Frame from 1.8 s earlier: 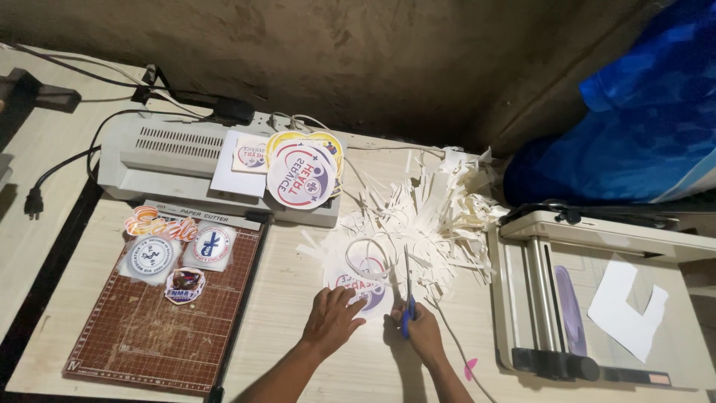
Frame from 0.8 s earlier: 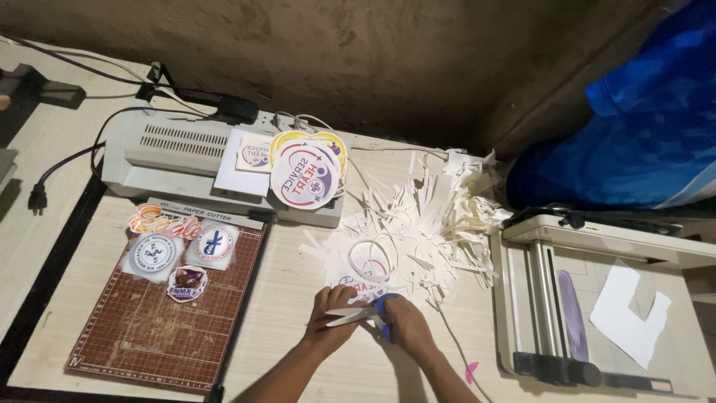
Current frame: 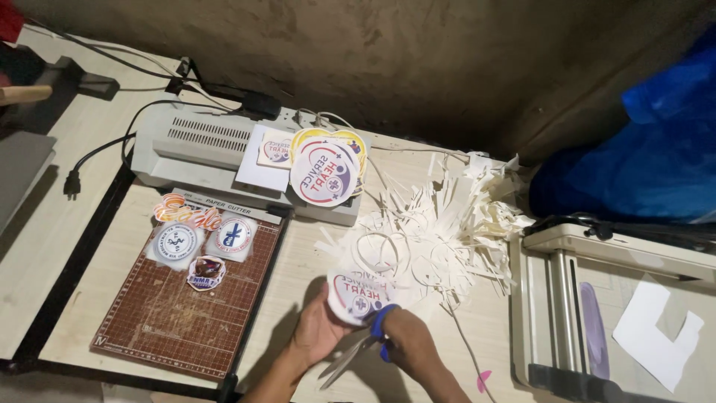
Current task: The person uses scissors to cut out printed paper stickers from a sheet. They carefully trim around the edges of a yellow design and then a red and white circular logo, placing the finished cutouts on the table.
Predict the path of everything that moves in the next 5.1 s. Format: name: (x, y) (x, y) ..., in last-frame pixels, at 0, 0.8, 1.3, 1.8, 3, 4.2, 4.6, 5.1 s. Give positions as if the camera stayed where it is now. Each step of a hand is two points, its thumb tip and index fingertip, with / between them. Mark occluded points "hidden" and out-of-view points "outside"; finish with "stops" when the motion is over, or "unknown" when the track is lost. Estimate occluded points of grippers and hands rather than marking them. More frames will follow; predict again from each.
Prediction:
blue-handled scissors: (368, 338) (373, 332) (382, 318) (385, 318) (398, 315) (420, 305) (426, 308) (391, 312)
round Service Heart paper sticker: (360, 298) (324, 262) (340, 264) (342, 264) (352, 274) (360, 271) (358, 271) (344, 248)
left hand: (324, 284)/(355, 283) (306, 277)/(314, 274) (327, 285)/(338, 284) (332, 284)/(344, 291) (335, 289)/(345, 295) (338, 277)/(343, 284) (333, 274)/(339, 283) (372, 294)/(373, 265)
right hand: (388, 341)/(382, 326) (359, 355)/(367, 356) (364, 344)/(370, 345) (370, 335)/(376, 346) (384, 331)/(392, 342) (411, 322)/(420, 334) (418, 327)/(430, 336) (377, 328)/(382, 338)

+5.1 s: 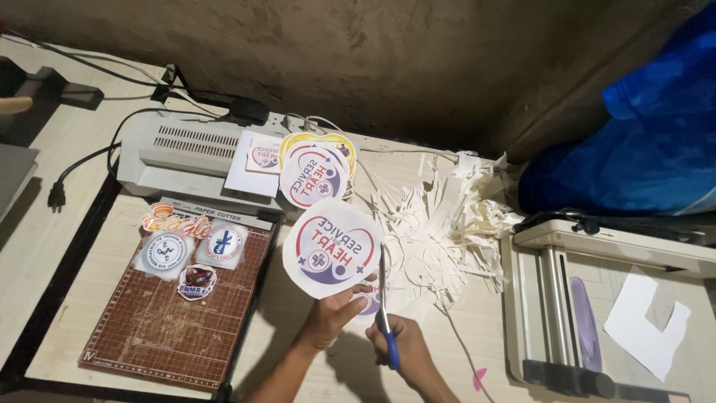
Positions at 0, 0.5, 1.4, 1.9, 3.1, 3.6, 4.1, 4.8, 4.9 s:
blue-handled scissors: (383, 312) (386, 308) (398, 311) (397, 309) (399, 309) (402, 306) (412, 312) (387, 317) (386, 317)
round Service Heart paper sticker: (332, 250) (345, 258) (343, 255) (348, 264) (356, 269) (354, 272) (346, 275) (340, 246) (341, 242)
left hand: (362, 295)/(362, 266) (358, 281)/(361, 280) (351, 283)/(354, 278) (352, 293)/(354, 293) (346, 283)/(352, 285) (347, 287)/(353, 286) (336, 287)/(342, 281) (295, 271)/(336, 246) (296, 276)/(337, 247)
right hand: (368, 329)/(374, 338) (368, 326)/(374, 335) (387, 330)/(395, 339) (383, 328)/(390, 335) (385, 328)/(392, 338) (391, 326)/(395, 334) (404, 332)/(417, 341) (372, 333)/(378, 341) (371, 333)/(377, 342)

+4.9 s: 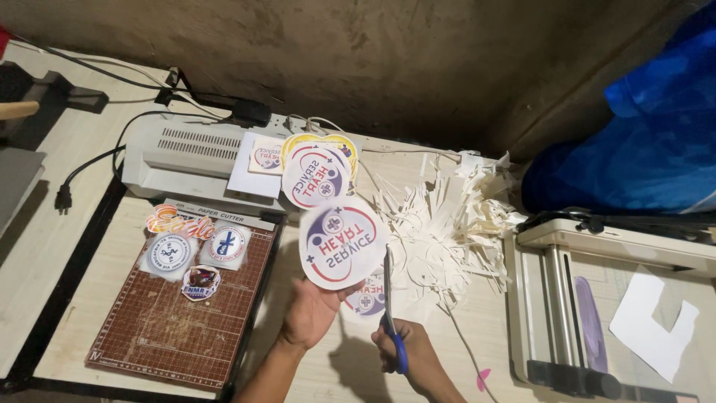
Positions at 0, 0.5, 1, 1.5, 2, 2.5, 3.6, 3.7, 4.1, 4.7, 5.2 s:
blue-handled scissors: (388, 318) (381, 324) (383, 314) (391, 320) (392, 311) (406, 318) (418, 318) (419, 319) (393, 318) (398, 313) (406, 312)
round Service Heart paper sticker: (342, 243) (332, 250) (343, 260) (338, 255) (348, 266) (346, 267) (349, 280) (349, 278) (350, 253) (366, 275) (368, 267)
left hand: (297, 277)/(338, 248) (351, 276)/(355, 275) (357, 291)/(360, 285) (349, 288)/(353, 285) (357, 301)/(359, 304) (351, 301)/(354, 295) (339, 314)/(341, 306) (338, 311)/(342, 298) (366, 311)/(372, 281) (372, 302)/(378, 312) (370, 292)/(376, 302)
right hand: (373, 334)/(380, 343) (366, 344)/(375, 353) (369, 333)/(372, 341) (378, 340)/(386, 351) (377, 330)/(383, 337) (396, 335)/(407, 345) (410, 336)/(426, 347) (409, 339)/(422, 349) (379, 331)/(385, 340) (380, 326)/(378, 336) (392, 329)/(394, 336)

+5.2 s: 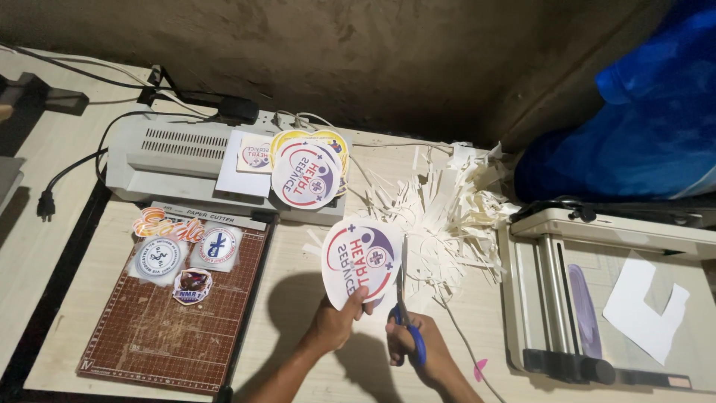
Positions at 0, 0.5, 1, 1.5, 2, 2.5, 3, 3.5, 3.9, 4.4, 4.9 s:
blue-handled scissors: (402, 307) (417, 316) (422, 309) (440, 312) (454, 290) (426, 298) (432, 298) (430, 298) (427, 299) (405, 309) (410, 306)
round Service Heart paper sticker: (362, 263) (369, 256) (382, 263) (386, 259) (400, 295) (327, 198) (317, 174) stops
left hand: (365, 288)/(371, 298) (363, 285)/(367, 295) (372, 292)/(371, 301) (373, 288)/(366, 303) (381, 311)/(384, 303) (320, 221)/(322, 221) (305, 200)/(272, 189) (365, 326)/(369, 300) (369, 321)/(373, 304) (370, 320)/(373, 306) (367, 312)/(367, 307)
right hand: (388, 324)/(390, 331) (404, 334)/(413, 345) (408, 325)/(412, 334) (429, 330)/(441, 341) (434, 305)/(431, 305) (410, 311)/(414, 315) (414, 312)/(421, 316) (413, 311)/(419, 316) (412, 312)/(421, 319) (388, 321)/(388, 321) (394, 310)/(389, 317)

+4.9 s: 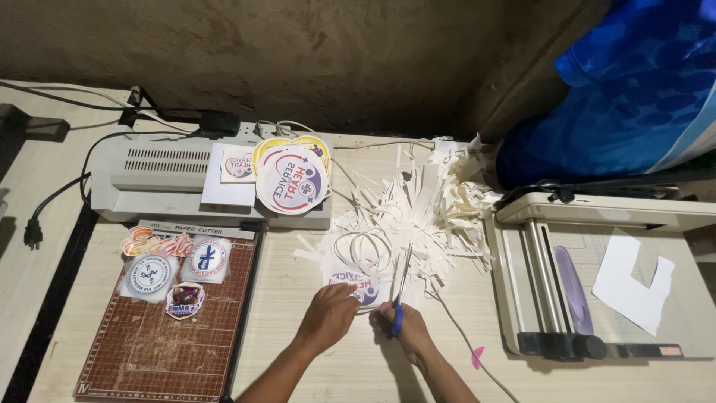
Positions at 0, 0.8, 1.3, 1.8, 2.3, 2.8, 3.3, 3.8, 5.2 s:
blue-handled scissors: (398, 299) (420, 287) (430, 282) (431, 280) (419, 269) (411, 259) (405, 307) (394, 305) (409, 298)
round Service Heart paper sticker: (354, 288) (375, 293) (380, 289) (376, 286) (387, 316) (390, 309) (335, 251) (350, 255) (364, 264)
left hand: (356, 309)/(355, 304) (361, 307)/(353, 283) (349, 283)/(361, 272) (345, 279)/(358, 272) (361, 303)/(374, 304) (380, 329)/(377, 322) (337, 272)/(351, 275) (353, 278)/(365, 282) (355, 289)/(361, 291)
right hand: (383, 304)/(379, 312) (400, 300)/(397, 301) (406, 300)/(408, 299) (408, 296)/(410, 296) (411, 297)/(415, 291) (405, 290)/(412, 281) (389, 325)/(391, 319) (377, 326)/(381, 329) (396, 317)/(402, 325)

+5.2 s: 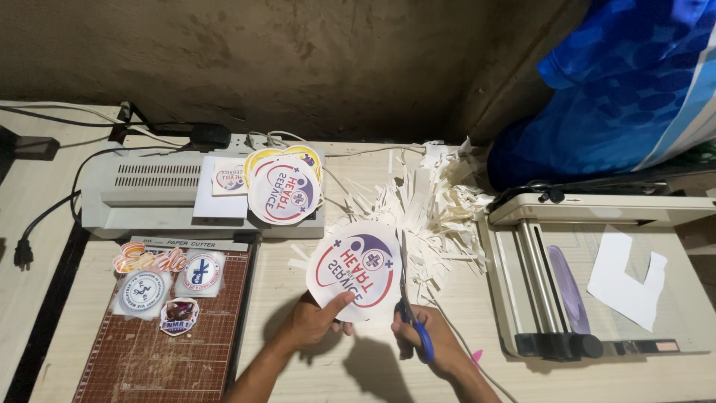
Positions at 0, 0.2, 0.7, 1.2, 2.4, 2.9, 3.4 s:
blue-handled scissors: (405, 302) (411, 305) (420, 306) (390, 317) (409, 310) (411, 304) (411, 300)
round Service Heart paper sticker: (355, 271) (351, 270) (346, 265) (338, 249) (348, 252) (356, 263) (358, 273)
left hand: (351, 295)/(357, 297) (345, 293)/(351, 295) (334, 286)/(342, 278) (364, 279)/(363, 267) (355, 288)/(357, 281) (357, 297)/(357, 290) (355, 308)/(355, 300)
right hand: (392, 322)/(398, 330) (401, 326)/(411, 334) (407, 330)/(419, 337) (376, 334)/(383, 344) (397, 332)/(406, 340) (401, 326)/(409, 332) (404, 324)/(409, 329)

